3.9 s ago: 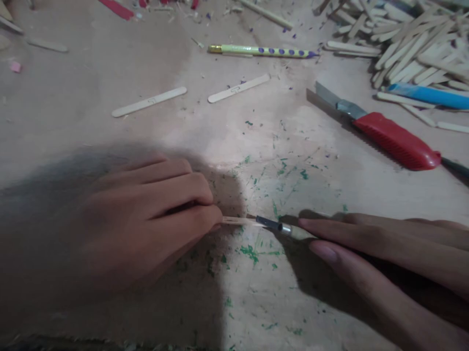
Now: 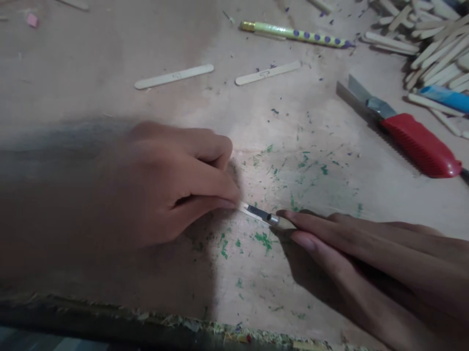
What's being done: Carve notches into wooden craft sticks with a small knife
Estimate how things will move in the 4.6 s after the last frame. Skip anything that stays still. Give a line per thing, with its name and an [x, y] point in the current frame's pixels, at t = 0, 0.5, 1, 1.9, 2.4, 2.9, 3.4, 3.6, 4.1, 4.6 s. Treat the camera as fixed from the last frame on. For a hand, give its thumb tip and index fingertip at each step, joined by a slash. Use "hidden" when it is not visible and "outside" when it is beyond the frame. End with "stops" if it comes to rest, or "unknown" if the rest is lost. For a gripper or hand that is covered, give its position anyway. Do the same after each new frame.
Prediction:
small carving knife with pale handle: hidden hidden [273, 220] [274, 220] [274, 219] [269, 217] [287, 224] [290, 221] [282, 227] [276, 222]
left hand: [246, 176]/[209, 203] [240, 169]/[225, 199] [234, 169]/[224, 200] [238, 171]/[220, 200] [224, 169]/[220, 205] [229, 172]/[221, 204] [219, 171]/[217, 209] [216, 175]/[220, 208] [211, 176]/[224, 207] [226, 171]/[219, 208]

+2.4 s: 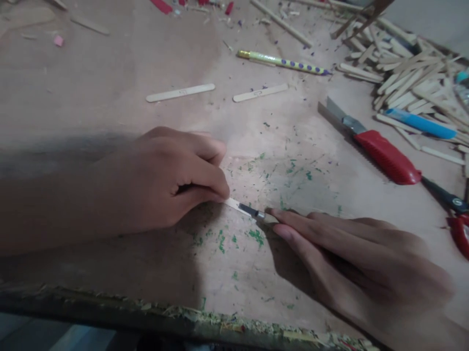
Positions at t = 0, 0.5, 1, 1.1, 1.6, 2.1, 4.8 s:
small carving knife with pale handle: [265, 217] [261, 215] [277, 222] [279, 219] [272, 225] [267, 220] [268, 213]
left hand: [222, 172]/[217, 204] [226, 174]/[218, 204] [217, 174]/[215, 208] [214, 177]/[217, 207] [210, 178]/[221, 206] [223, 174]/[217, 208] [227, 175]/[222, 206]
right hand: [282, 227]/[266, 221] [281, 224]/[266, 217] [277, 256]/[276, 230] [302, 227]/[284, 225] [281, 255]/[276, 228] [282, 244]/[267, 226] [286, 221]/[270, 214]

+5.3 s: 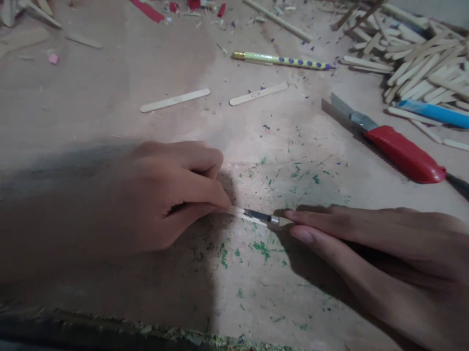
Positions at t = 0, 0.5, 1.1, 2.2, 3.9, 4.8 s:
small carving knife with pale handle: [279, 221] [274, 221] [267, 220] [268, 220] [294, 181] hidden
notched wooden craft stick: [239, 213] [237, 212] [237, 212] [234, 211] [232, 72] [245, 110]
pencil-marked wooden craft stick: [258, 94] [258, 94] [258, 94] [258, 94] [279, 77] [256, 91]
left hand: [227, 183]/[219, 216] [222, 181]/[221, 215] [224, 188]/[217, 212] [225, 186]/[216, 216] [240, 93]/[227, 104] [235, 127]/[218, 132]

